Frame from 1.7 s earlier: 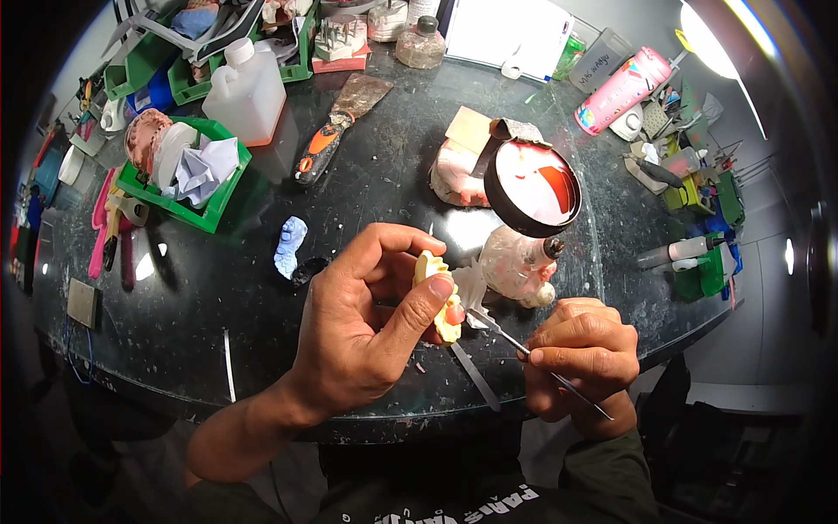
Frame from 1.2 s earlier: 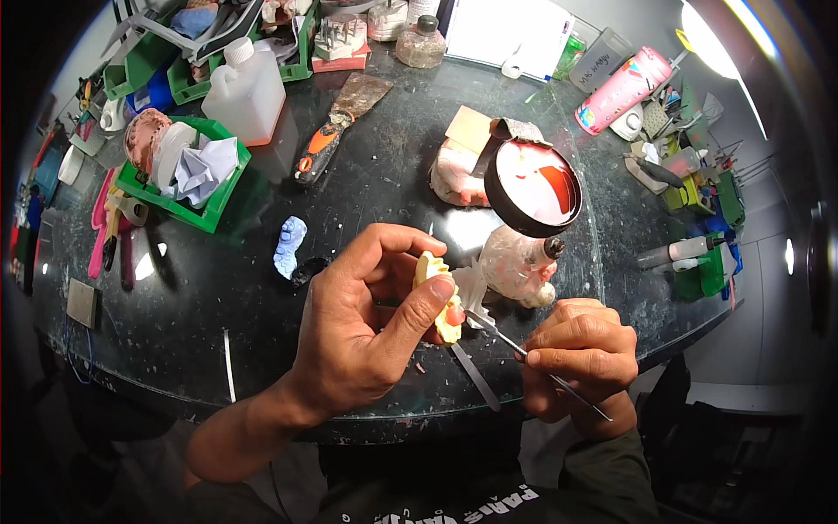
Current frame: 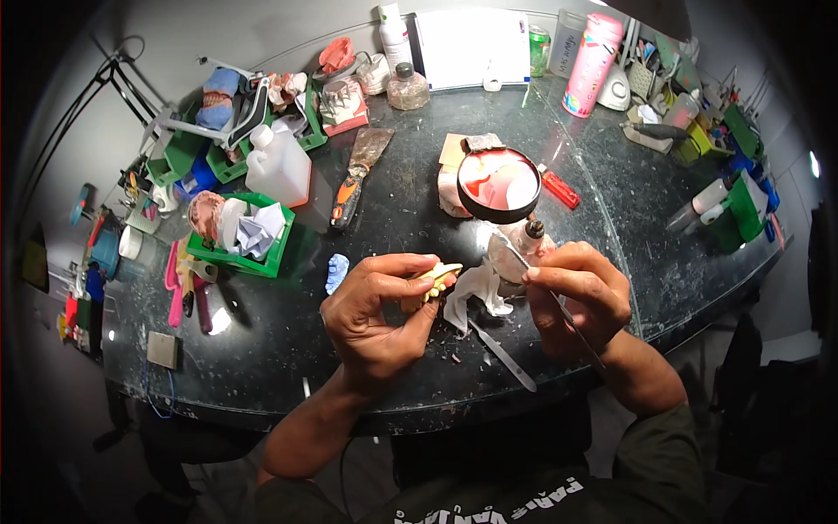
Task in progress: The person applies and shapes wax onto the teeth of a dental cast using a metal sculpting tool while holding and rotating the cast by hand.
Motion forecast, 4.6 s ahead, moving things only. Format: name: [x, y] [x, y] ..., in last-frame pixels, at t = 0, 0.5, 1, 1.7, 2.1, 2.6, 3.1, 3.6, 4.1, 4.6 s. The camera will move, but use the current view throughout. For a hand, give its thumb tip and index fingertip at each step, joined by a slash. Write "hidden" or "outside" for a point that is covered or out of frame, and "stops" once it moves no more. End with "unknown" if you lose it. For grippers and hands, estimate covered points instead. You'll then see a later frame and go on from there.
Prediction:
yellow dental cast: [439, 279] [429, 274] [411, 267] [410, 261] [415, 255] [433, 257] [444, 263] [459, 285] [468, 301] [468, 303]
metal wax sculpting tool: [550, 296] [531, 305] [595, 273] [594, 275] [596, 237] [613, 144] [629, 232] [596, 300] [545, 338] [546, 350]
left hand: [436, 289]/[426, 282] [430, 280]/[419, 280] [421, 260]/[405, 249] [425, 254]/[411, 236] [406, 250]/[410, 231] [430, 264]/[425, 231] [448, 277]/[434, 244] [446, 280]/[448, 258] [447, 286]/[463, 271] [461, 299]/[468, 275]
right hand: [529, 275]/[535, 265] [514, 294]/[521, 284] [581, 242]/[582, 243] [578, 245]/[579, 247] [574, 215]/[579, 200] [567, 144]/[571, 160] [612, 215]/[601, 223] [566, 283]/[570, 282] [525, 323]/[535, 313] [532, 331]/[530, 322]

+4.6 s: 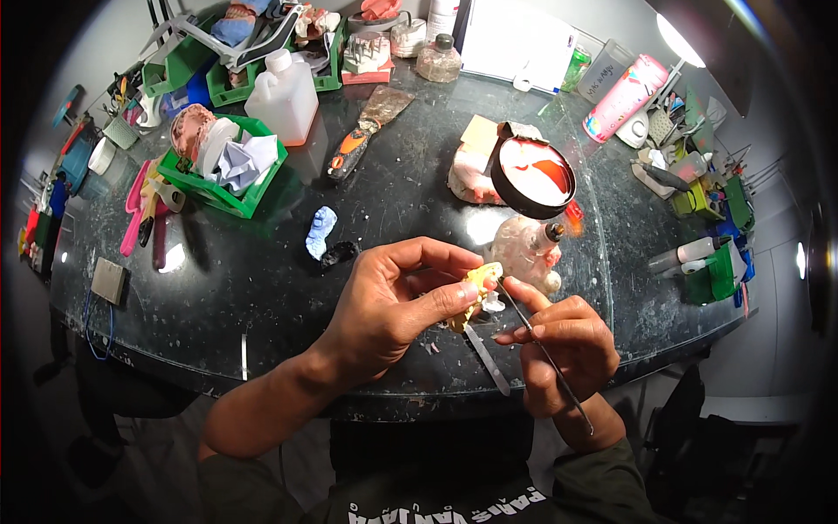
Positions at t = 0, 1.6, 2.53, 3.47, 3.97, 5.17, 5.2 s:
yellow dental cast: [474, 291] [469, 286] [469, 284] [461, 275] [465, 278] stops
metal wax sculpting tool: [546, 355] [548, 347] [547, 344] [650, 237] [629, 282] [544, 335] [544, 335]
left hand: [470, 286]/[477, 261] [473, 311]/[460, 262] [473, 309]/[460, 261] [467, 291]/[454, 250] [469, 294]/[459, 249] [473, 303]/[471, 242] [473, 303]/[471, 242]
right hand: [531, 334]/[539, 324] [538, 333]/[538, 320] [536, 331]/[535, 318] [639, 206]/[630, 206] [625, 259]/[615, 261] [533, 317]/[542, 307] [532, 318]/[541, 308]

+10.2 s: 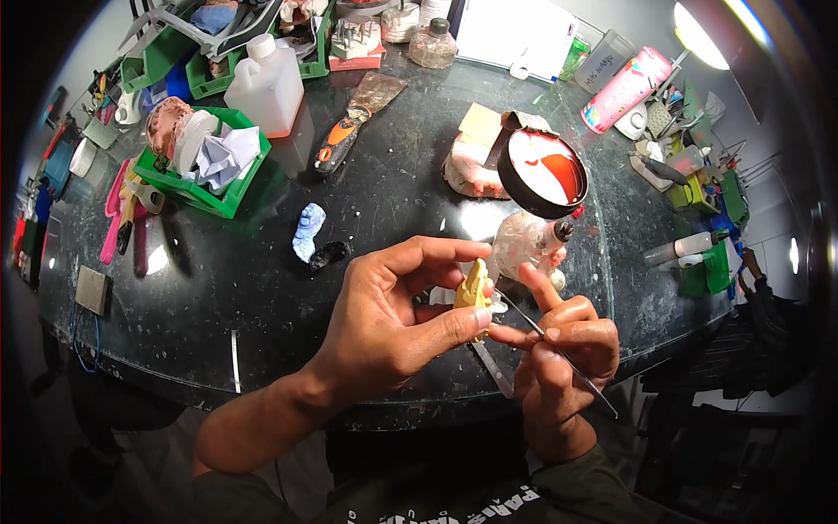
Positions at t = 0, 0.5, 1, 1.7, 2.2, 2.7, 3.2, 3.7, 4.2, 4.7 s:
yellow dental cast: [474, 295] [472, 295] [472, 295] [472, 288] [472, 283] [467, 279] [464, 277] [464, 279] [467, 292] [468, 295]
metal wax sculpting tool: [557, 350] [557, 351] [557, 352] [556, 353] [632, 298] [643, 285] [671, 197] [652, 282] [564, 351] [558, 348]
right hand: [541, 337]/[551, 324] [539, 337]/[551, 324] [540, 341]/[552, 326] [542, 341]/[550, 329] [620, 270]/[625, 266] [633, 266]/[643, 254] [645, 178]/[640, 182] [663, 270]/[635, 265] [539, 342]/[553, 321] [536, 338]/[551, 321]

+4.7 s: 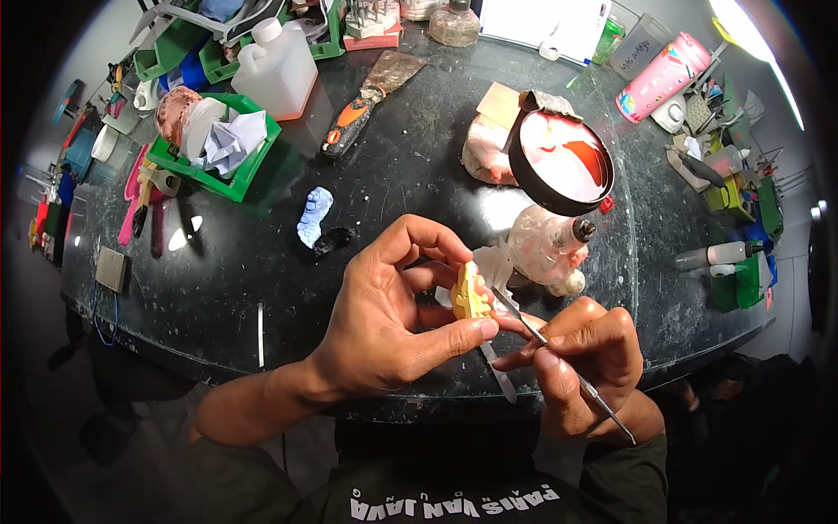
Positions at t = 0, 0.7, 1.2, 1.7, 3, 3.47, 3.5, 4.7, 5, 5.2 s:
metal wax sculpting tool: [563, 363] [555, 362] [557, 363] [555, 361] [636, 315] [670, 284] [673, 267] [556, 351] stops
right hand: [541, 349]/[559, 331] [531, 349]/[549, 338] [530, 350]/[548, 339] [531, 350]/[547, 337] [621, 294]/[637, 287] [639, 268]/[665, 243] [646, 263]/[666, 234] [527, 359]/[554, 330] [534, 351]/[554, 329] [529, 349]/[550, 330]

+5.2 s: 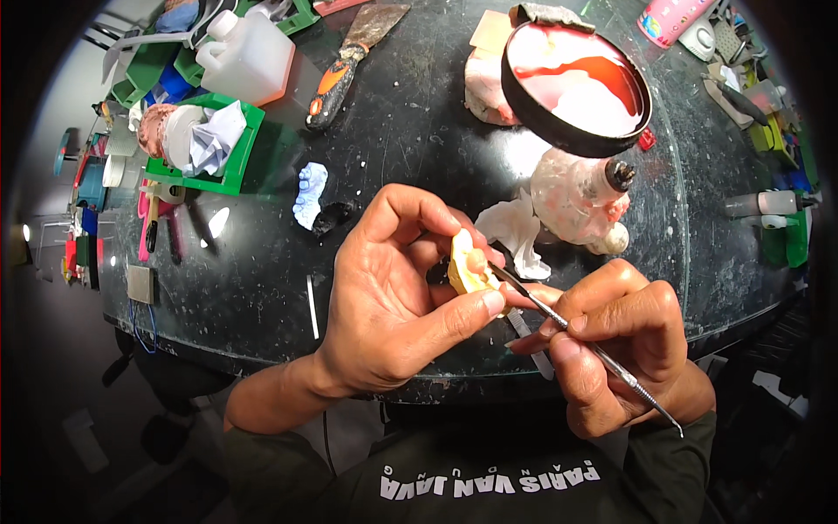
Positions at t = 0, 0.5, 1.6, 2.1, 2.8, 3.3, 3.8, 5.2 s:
yellow dental cast: [470, 267] hidden hidden hidden [471, 266] [474, 264] [475, 263] [435, 234]
metal wax sculpting tool: [587, 342] [583, 341] [589, 350] [591, 349] [590, 347] [595, 338] [592, 340] [638, 330]
right hand: [557, 335]/[582, 314] [563, 336]/[586, 322] [557, 335]/[578, 316] [557, 333]/[580, 315] [553, 333]/[577, 316] [565, 325]/[585, 297] [565, 329]/[574, 304] [622, 306]/[627, 289]

